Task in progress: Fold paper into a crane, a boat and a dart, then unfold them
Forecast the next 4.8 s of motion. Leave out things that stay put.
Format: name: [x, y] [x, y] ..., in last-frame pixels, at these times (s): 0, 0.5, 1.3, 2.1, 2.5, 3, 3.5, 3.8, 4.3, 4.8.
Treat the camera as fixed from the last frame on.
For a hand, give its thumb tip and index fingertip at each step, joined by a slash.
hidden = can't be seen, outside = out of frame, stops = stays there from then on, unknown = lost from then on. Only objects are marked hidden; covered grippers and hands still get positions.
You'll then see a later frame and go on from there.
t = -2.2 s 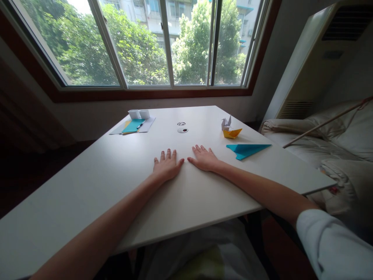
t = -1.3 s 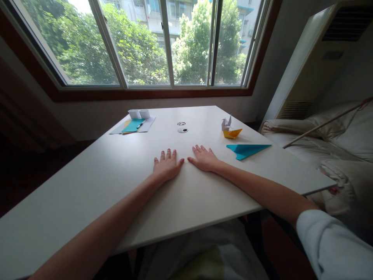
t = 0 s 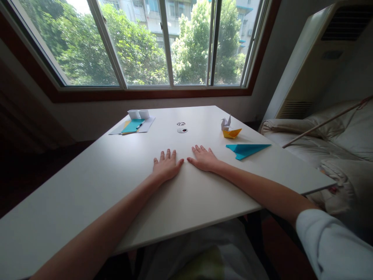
blue paper dart: [245, 150] [245, 150] [243, 154] [211, 122] [205, 125] [203, 129] [191, 130] [191, 126] [176, 130] [175, 133]
right hand: [187, 158]/[192, 147] [213, 142]/[214, 145] [247, 148]/[245, 146] [216, 127]/[216, 126] [203, 138]/[203, 134] [195, 141]/[196, 144] [194, 148]/[193, 145] [191, 146]/[191, 147] [191, 149]/[193, 147] [188, 158]/[188, 153]

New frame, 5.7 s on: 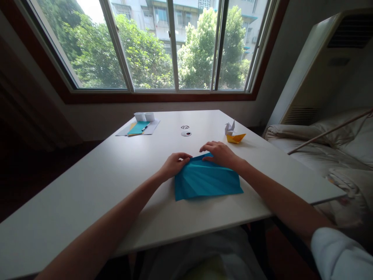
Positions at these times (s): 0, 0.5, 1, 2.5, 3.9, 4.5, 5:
blue paper dart: [207, 179] [208, 186] [212, 193] [180, 158] [158, 153] stops
yellow paper boat: [235, 138] [235, 138] [235, 138] [232, 142] [194, 153] [199, 162] [199, 161]
left hand: [192, 158]/[194, 158] [192, 162]/[191, 160] [191, 160]/[194, 159] [173, 155]/[167, 155] [196, 158]/[190, 147] [193, 159]/[194, 154] [194, 157]/[192, 156]
right hand: [203, 159]/[200, 153] [203, 153]/[202, 152] [204, 150]/[201, 154] [236, 142]/[235, 142] [202, 148]/[204, 149] [202, 151]/[201, 151] [205, 147]/[202, 143]

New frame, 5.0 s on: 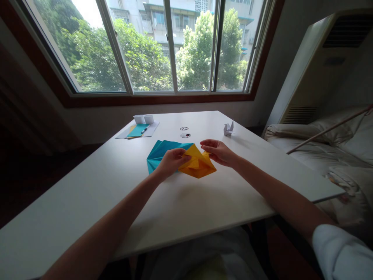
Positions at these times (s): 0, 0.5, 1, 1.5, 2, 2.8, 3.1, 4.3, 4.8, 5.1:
yellow paper boat: [197, 162] [186, 150] [187, 151] [190, 156] [189, 154] [186, 141] [194, 155] [185, 153] [183, 150] [184, 149]
left hand: [193, 158]/[191, 156] [181, 147]/[177, 147] [182, 145]/[178, 147] [190, 154]/[188, 152] [185, 147]/[183, 146] [169, 147]/[166, 144] [179, 145]/[178, 150] [184, 150]/[185, 146] [182, 148]/[181, 144] [181, 148]/[180, 143]
right hand: [203, 148]/[201, 144] [202, 144]/[199, 146] [198, 155]/[199, 152] [201, 151]/[199, 151] [202, 152]/[199, 150] [208, 143]/[209, 142] [210, 140]/[210, 141] [200, 151]/[201, 152] [203, 147]/[202, 149] [208, 141]/[207, 142]

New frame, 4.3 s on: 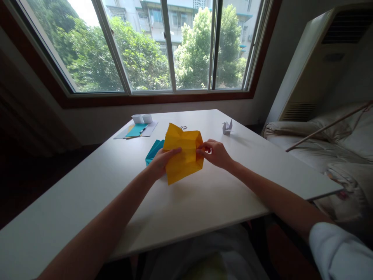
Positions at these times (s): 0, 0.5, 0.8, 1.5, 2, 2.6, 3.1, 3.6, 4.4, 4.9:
yellow paper boat: [183, 153] [181, 150] [182, 148] [183, 147] [181, 146] [183, 141] [177, 142] [180, 142] [185, 144] [185, 139]
left hand: [182, 149]/[183, 146] [180, 148]/[179, 144] [179, 148]/[178, 143] [177, 147]/[176, 142] [176, 146]/[176, 142] [173, 145]/[173, 139] [170, 143]/[172, 138] [174, 145]/[174, 140] [179, 147]/[178, 142] [167, 139]/[167, 138]
right hand: [198, 151]/[200, 152] [202, 147]/[200, 148] [206, 141]/[206, 141] [211, 135]/[206, 138] [205, 145]/[203, 142] [209, 144]/[207, 140] [205, 146]/[203, 145] [199, 157]/[200, 143] [214, 139]/[213, 141] [209, 128]/[210, 125]

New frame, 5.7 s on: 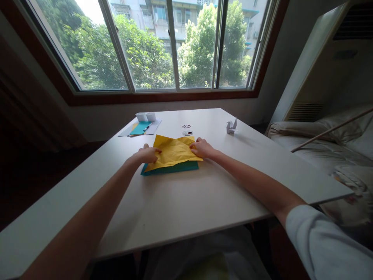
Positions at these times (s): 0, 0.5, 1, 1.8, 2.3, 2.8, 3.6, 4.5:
blue paper dart: [177, 167] [175, 168] [166, 173] [169, 172] [164, 175] [119, 173] stops
yellow paper boat: [175, 152] [174, 150] [171, 154] [164, 154] [158, 156] [144, 154] stops
white paper crane: [231, 128] [231, 128] [231, 128] [231, 128] [230, 128] [179, 127] [186, 149] [187, 149]
left hand: [155, 161]/[161, 154] [163, 155]/[159, 153] [159, 157]/[154, 152] [168, 158]/[162, 149] [161, 159]/[159, 154] [178, 146]/[177, 140] [194, 156]/[187, 138] [190, 148]/[186, 145]
right hand: [192, 150]/[190, 148] [187, 153]/[183, 146] [177, 163]/[176, 151] [222, 124]/[224, 117] [233, 127]/[234, 123] [202, 128]/[201, 129] [199, 150]/[200, 149] [202, 149]/[206, 139]

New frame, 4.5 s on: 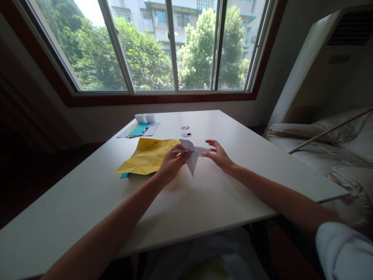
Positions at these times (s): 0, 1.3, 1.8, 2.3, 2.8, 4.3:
white paper crane: [192, 154] [199, 150] [200, 148] [203, 148] [191, 146] [194, 157]
left hand: [192, 152]/[188, 149] [185, 149]/[182, 146] [184, 150]/[182, 147] [195, 157]/[193, 150] [190, 146]/[186, 142] [190, 149]/[188, 149]
right hand: [203, 152]/[206, 142] [206, 153]/[207, 149] [211, 145]/[213, 143] [211, 144]/[212, 140] [203, 154]/[198, 142] [201, 154]/[195, 150]

